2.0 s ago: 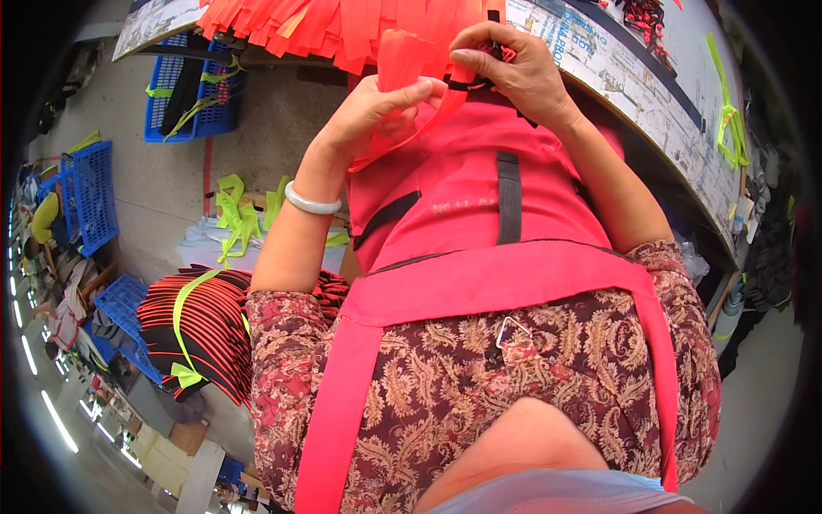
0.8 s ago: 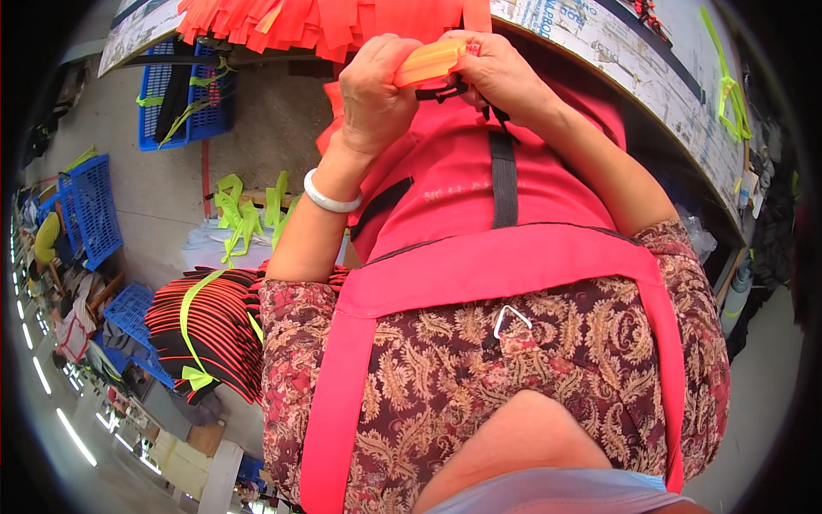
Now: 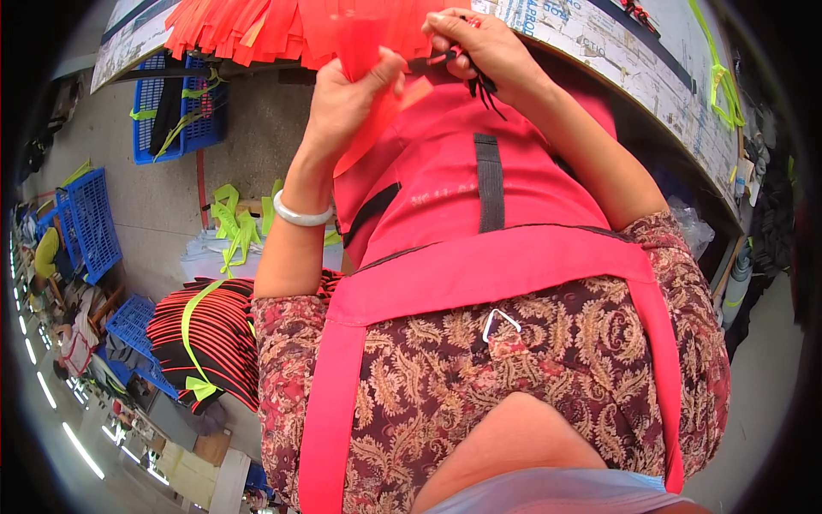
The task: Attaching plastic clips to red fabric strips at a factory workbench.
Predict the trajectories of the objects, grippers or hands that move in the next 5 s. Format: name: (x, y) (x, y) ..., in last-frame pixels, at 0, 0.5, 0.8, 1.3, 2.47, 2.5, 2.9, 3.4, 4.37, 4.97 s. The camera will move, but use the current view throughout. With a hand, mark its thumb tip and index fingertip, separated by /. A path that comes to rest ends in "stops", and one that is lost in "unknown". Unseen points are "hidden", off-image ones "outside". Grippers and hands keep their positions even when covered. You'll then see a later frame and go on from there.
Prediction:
bunch of red fabric strips: (361, 54) (389, 68) (385, 60) (385, 67) (338, 63) (337, 63) (322, 56) (329, 57) (321, 61) (325, 56)
bunch of red clips with black tabs: (473, 67) (526, 20) (475, 59) (483, 63) (477, 59) (477, 54) (471, 53) (467, 55) (462, 60) (467, 50)
red clip with black tab: hidden hidden (439, 76) (433, 78) (424, 72) (424, 70) (399, 87) (407, 93) (408, 93) (405, 77)
left hand: (393, 53)/(404, 59) (431, 88)/(429, 89) (421, 73)/(427, 70) (414, 73)/(418, 61) (391, 60)/(393, 43) (394, 59)/(396, 42) (374, 62)/(386, 57) (378, 69)/(394, 62) (373, 79)/(384, 72) (383, 72)/(391, 60)
right hand: (435, 18)/(427, 31) outside (441, 53)/(442, 60) (437, 54)/(428, 50) (432, 47)/(424, 49) (422, 48)/(414, 47) (415, 62)/(416, 67) (414, 74)/(419, 75) (409, 81)/(416, 82) (406, 62)/(404, 58)

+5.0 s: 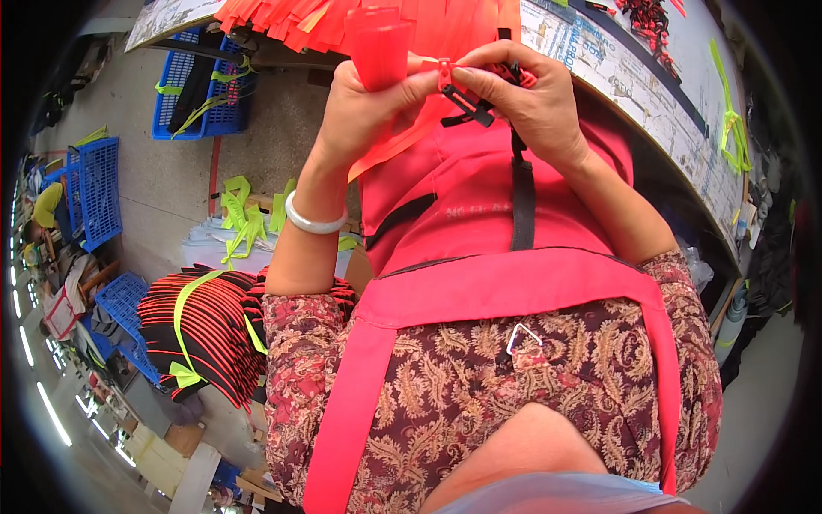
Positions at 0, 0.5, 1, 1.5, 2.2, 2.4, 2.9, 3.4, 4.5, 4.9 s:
bunch of red fabric strips: (381, 58) (384, 89) (398, 98) (405, 95) (415, 88) (411, 90) (382, 74) (351, 42) (401, 74) (424, 94)
bunch of red clips with black tabs: (516, 77) (499, 103) (497, 105) (492, 104) (496, 99) (508, 101) (489, 97) (491, 88) (495, 71) (475, 108)
red clip with black tab: (455, 93) (441, 131) (430, 138) (430, 136) (436, 132) (439, 138) (437, 117) hidden hidden hidden
left hand: (435, 84)/(443, 74) (428, 99)/(440, 87) (436, 108)/(444, 102) (431, 105)/(443, 96) (432, 102)/(445, 96) (438, 102)/(449, 96) (434, 91)/(435, 85) (413, 46)/(416, 43) (419, 72)/(424, 73) (441, 91)/(438, 87)
right hand: (459, 79)/(456, 74) (441, 111)/(449, 88) (443, 113)/(447, 96) (441, 112)/(448, 95) (440, 105)/(443, 90) (446, 108)/(450, 92) (446, 112)/(444, 98) outside (453, 68)/(451, 72) (452, 96)/(447, 98)

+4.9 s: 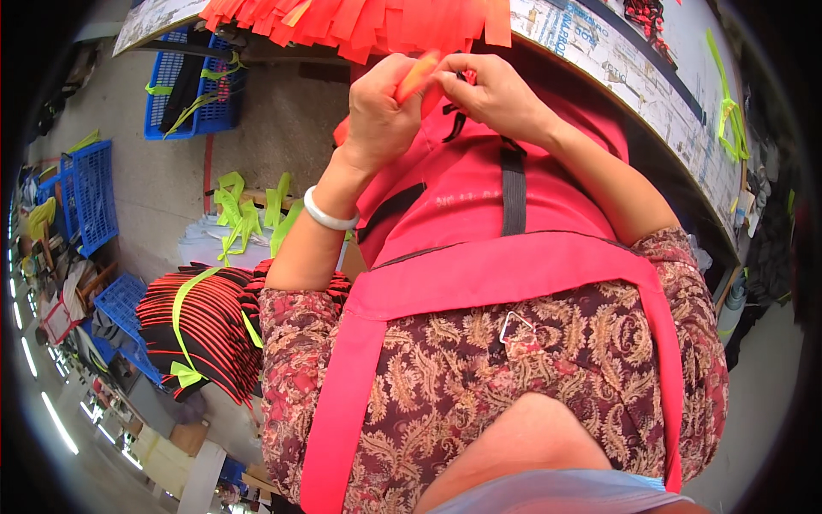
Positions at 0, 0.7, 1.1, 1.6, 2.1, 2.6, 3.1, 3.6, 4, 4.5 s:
bunch of red fabric strips: (414, 80) (419, 81) (403, 77) (388, 71) (408, 77) (398, 71) (363, 57) stops
bunch of red clips with black tabs: (465, 93) (485, 87) (503, 84) (504, 75) (498, 77) (507, 72) (496, 67) (491, 73) (485, 66) (484, 66)
red clip with black tab: hidden hidden (451, 92) (452, 84) (457, 90) (454, 94) (426, 97) (429, 110) stops
left hand: (430, 77)/(427, 73) (454, 105)/(458, 104) (446, 96)/(450, 95) (434, 86)/(443, 80) (440, 86)/(448, 81) (433, 81)/(442, 81) (406, 66)/(419, 64) (414, 82)/(423, 80) (416, 86)/(426, 84) (408, 85)/(421, 86)
right hand: (441, 81)/(437, 83) (447, 46)/(438, 61) (462, 69)/(454, 80) (463, 77)/(459, 79) (459, 73)/(455, 79) (461, 63)/(463, 69) (446, 75)/(441, 76) (445, 90)/(447, 90) stops

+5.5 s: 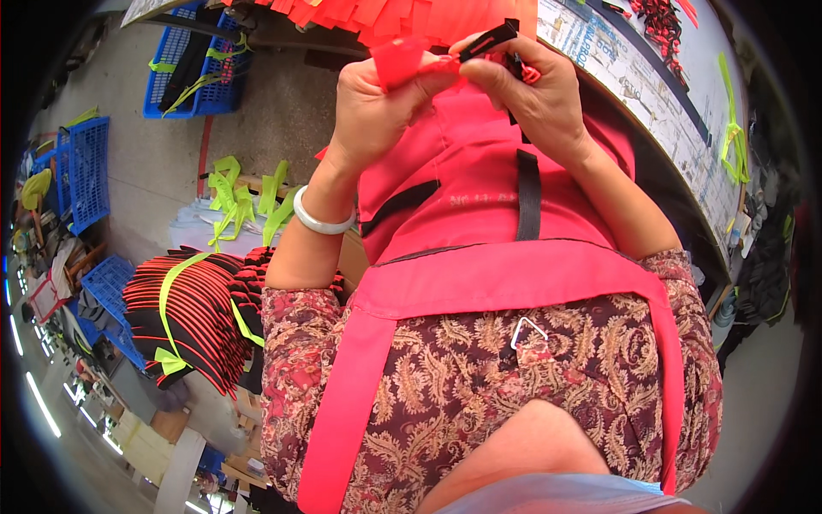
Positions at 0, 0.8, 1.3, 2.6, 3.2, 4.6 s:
bunch of red fabric strips: (397, 64) (417, 91) (416, 78) (390, 53) (337, 32) (426, 63)
bunch of red clips with black tabs: (524, 72) (509, 102) (507, 98) (511, 76) (477, 59) (500, 45)
red clip with black tab: (475, 49) (476, 87) (478, 81) (481, 60) (459, 45) hidden
left hand: (443, 75)/(449, 66) (444, 98)/(452, 81) (444, 90)/(454, 76) (443, 66)/(444, 63) (393, 25)/(397, 26) (449, 59)/(446, 46)
right hand: (468, 75)/(465, 65) (455, 98)/(457, 75) (453, 95)/(457, 75) (461, 88)/(463, 73) (432, 71)/(435, 72) (459, 46)/(462, 54)

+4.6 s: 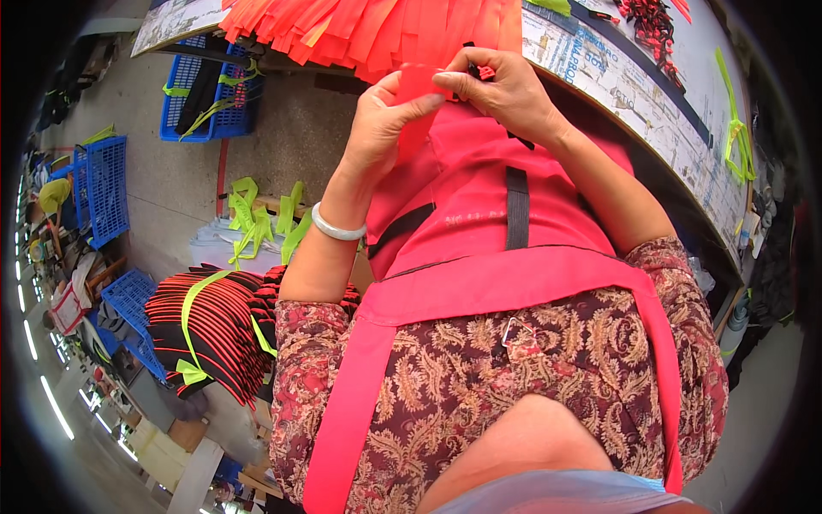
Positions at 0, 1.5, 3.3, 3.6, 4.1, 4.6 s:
bunch of red fabric strips: (415, 96) (407, 123) (412, 119) (379, 115) stops
bunch of red clips with black tabs: (482, 73) (505, 119) (479, 133) (544, 118) (493, 98) (492, 101)
red clip with black tab: hidden (454, 104) hidden (430, 127) (431, 128) (432, 135)
left hand: (435, 91)/(433, 79) (444, 124)/(446, 120) (434, 109)/(438, 99) (406, 105)/(414, 95) (412, 102)/(427, 98) (415, 108)/(427, 104)
right hand: (443, 79)/(448, 84) (464, 77)/(452, 96) (458, 121)/(439, 99) (482, 100)/(472, 82) (444, 106)/(444, 103) (447, 116)/(446, 114)

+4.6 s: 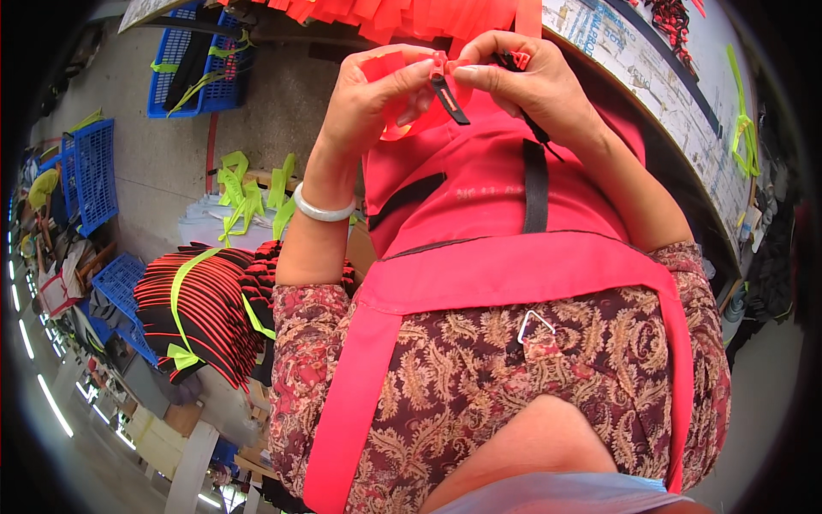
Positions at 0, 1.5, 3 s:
bunch of red fabric strips: (385, 72) (403, 91) (411, 88)
bunch of red clips with black tabs: (515, 62) (511, 85) (514, 78)
red clip with black tab: (447, 94) (454, 114) (455, 117)
left hand: (429, 63)/(442, 61) (441, 87)/(447, 75) (445, 82)/(459, 74)
right hand: (466, 73)/(462, 73) (453, 93)/(453, 74) (452, 88)/(453, 72)

